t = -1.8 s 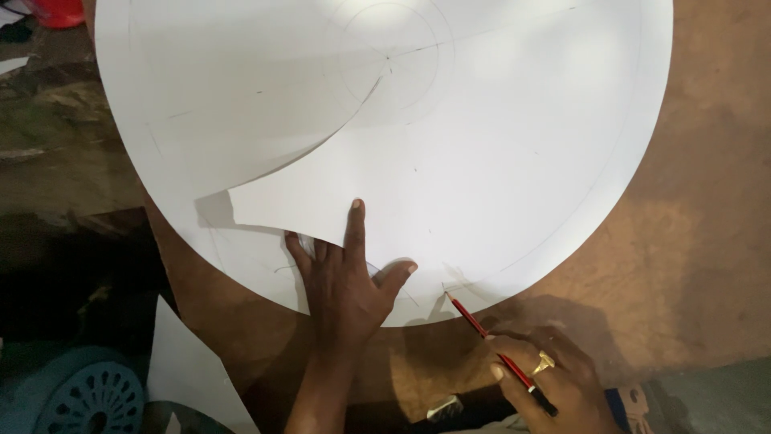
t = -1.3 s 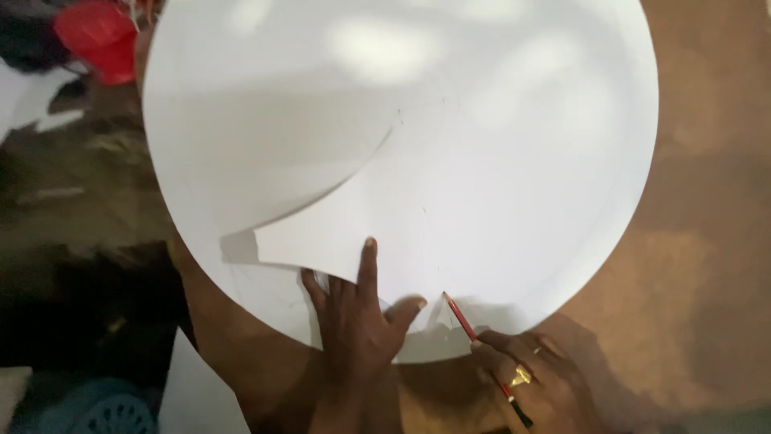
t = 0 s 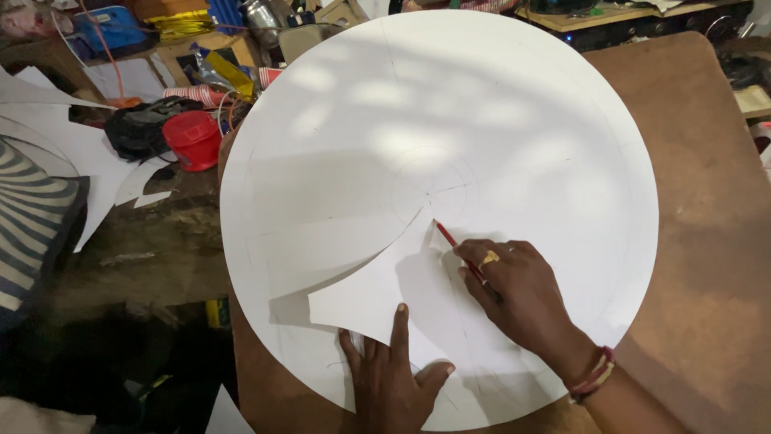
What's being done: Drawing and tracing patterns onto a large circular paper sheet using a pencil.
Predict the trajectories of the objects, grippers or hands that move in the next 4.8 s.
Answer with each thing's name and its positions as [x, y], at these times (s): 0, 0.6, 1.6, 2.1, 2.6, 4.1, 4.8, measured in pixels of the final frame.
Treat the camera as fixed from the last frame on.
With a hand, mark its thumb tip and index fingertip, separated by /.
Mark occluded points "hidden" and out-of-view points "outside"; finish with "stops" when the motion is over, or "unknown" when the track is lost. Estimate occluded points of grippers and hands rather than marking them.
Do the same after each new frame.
red pencil: [467, 260] [503, 364] [557, 357] [533, 336] [536, 351] [518, 297] [520, 297]
curved white paper template: [385, 289] [386, 295] [372, 294] [245, 310] [248, 272] [351, 222] [351, 224]
left hand: [452, 371]/[398, 307] [452, 374]/[396, 312] [439, 364]/[385, 309] [340, 327]/[279, 304] [330, 303]/[275, 276] [356, 235]/[329, 193] [353, 235]/[328, 195]
right hand: [466, 274]/[461, 254] [503, 374]/[495, 351] [552, 371]/[543, 349] [530, 350]/[528, 327] [531, 355]/[536, 345] [501, 298]/[495, 294] [502, 298]/[495, 295]

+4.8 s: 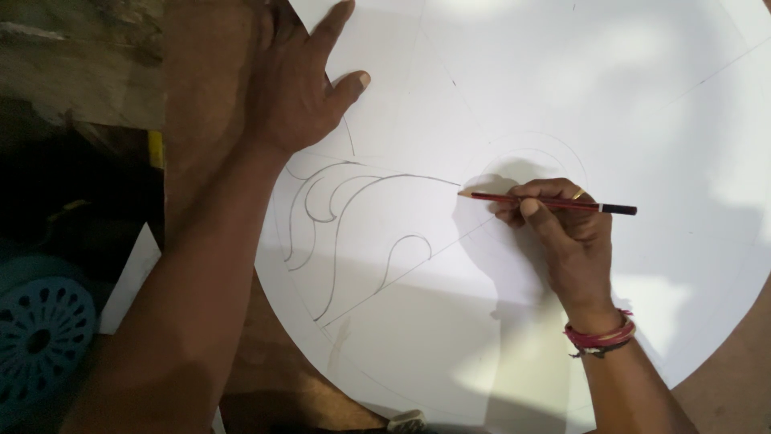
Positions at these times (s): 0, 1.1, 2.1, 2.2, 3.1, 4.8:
curved white paper template: [364, 58] [370, 69] [373, 72] [373, 72] [376, 74] [372, 79]
left hand: [363, 76]/outside [366, 78]/[345, 2] [367, 80]/[348, 7] [365, 80]/[346, 10] [371, 81]/[355, 15] [366, 84]/[354, 34]
right hand: [526, 200]/[518, 195] [531, 201]/[521, 199] [531, 213]/[521, 211] [531, 213]/[521, 210] [531, 219]/[523, 215] [526, 194]/[518, 194]

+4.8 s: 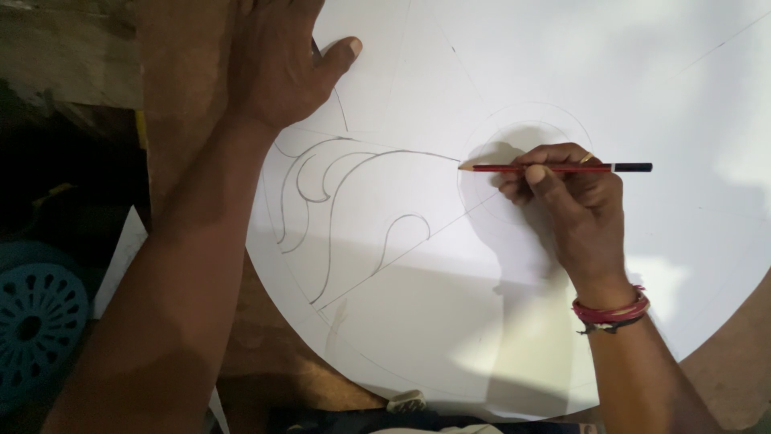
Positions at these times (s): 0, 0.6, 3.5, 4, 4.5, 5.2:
red pencil: [555, 168] [608, 248] outside [613, 116] [566, 146] [525, 181]
curved white paper template: [361, 39] [360, 19] hidden [295, 294] [375, 178] [391, 181]
large circular white paper sheet: [530, 172] [530, 172] [460, 49] [473, 43] stops
right hand: [533, 165]/[524, 164] [585, 241]/[577, 227] [704, 98]/outside [557, 140]/[615, 76] [501, 184]/[546, 130] [459, 243]/[505, 159]

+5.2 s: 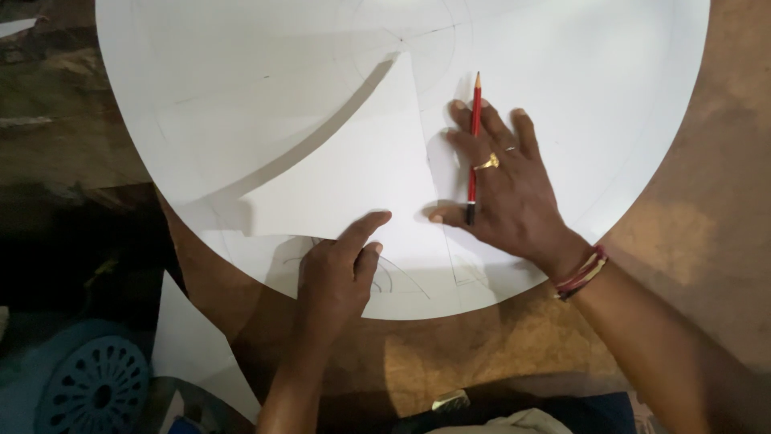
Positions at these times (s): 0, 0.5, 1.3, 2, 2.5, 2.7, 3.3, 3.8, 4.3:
red pencil: [473, 148] [470, 155] [470, 155] [458, 164] stops
right hand: [427, 217]/[454, 132] [423, 225]/[449, 142] [424, 227]/[447, 142] [424, 221]/[433, 148] [430, 221]/[431, 151] [431, 220]/[430, 152] [429, 222]/[430, 155] stops

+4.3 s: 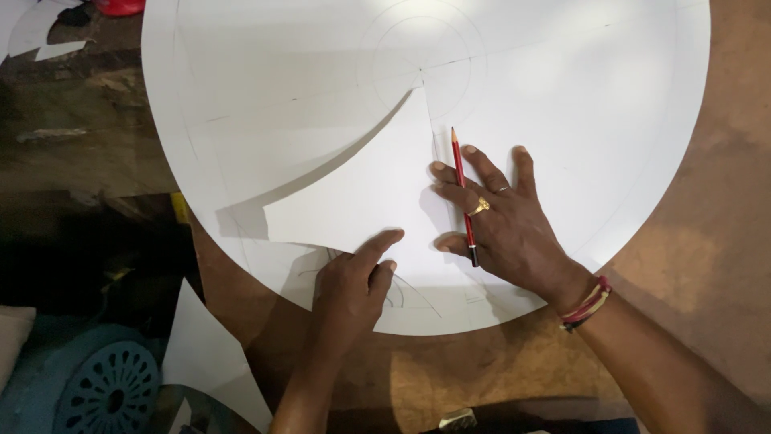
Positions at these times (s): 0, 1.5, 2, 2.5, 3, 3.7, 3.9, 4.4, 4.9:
red pencil: [464, 197] [458, 194] [454, 192] [454, 192] [581, 193] [643, 332] [587, 328] [494, 316] [483, 307]
left hand: [393, 263]/[398, 231] [346, 254]/[323, 229] [380, 244]/[333, 201] [399, 261]/[360, 173] [401, 260]/[368, 168] [405, 260]/[379, 170] [404, 267]/[379, 172] stops
right hand: [433, 249]/[437, 186] [430, 240]/[432, 180] [426, 236]/[431, 175] [427, 235]/[425, 173] [551, 185]/[526, 165] [616, 327]/[607, 305] [557, 324]/[545, 310] [461, 308]/[457, 300] [448, 304]/[444, 295]

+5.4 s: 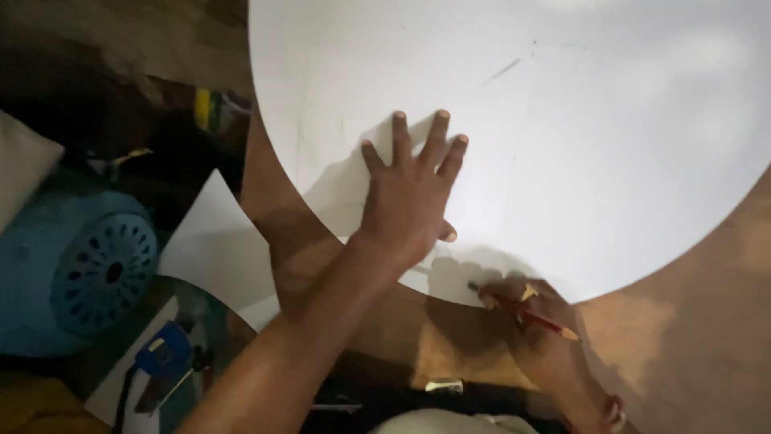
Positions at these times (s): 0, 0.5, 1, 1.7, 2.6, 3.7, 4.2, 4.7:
red pencil: [525, 312] [542, 312] [549, 312] [540, 307] [525, 285] [538, 306] [533, 310] [509, 302]
right hand: [493, 294]/[488, 282] [506, 294]/[504, 282] [512, 289]/[510, 277] [507, 292]/[505, 276] [490, 283]/[483, 266] [503, 290]/[502, 278] [503, 300]/[494, 280] [489, 293]/[485, 278]

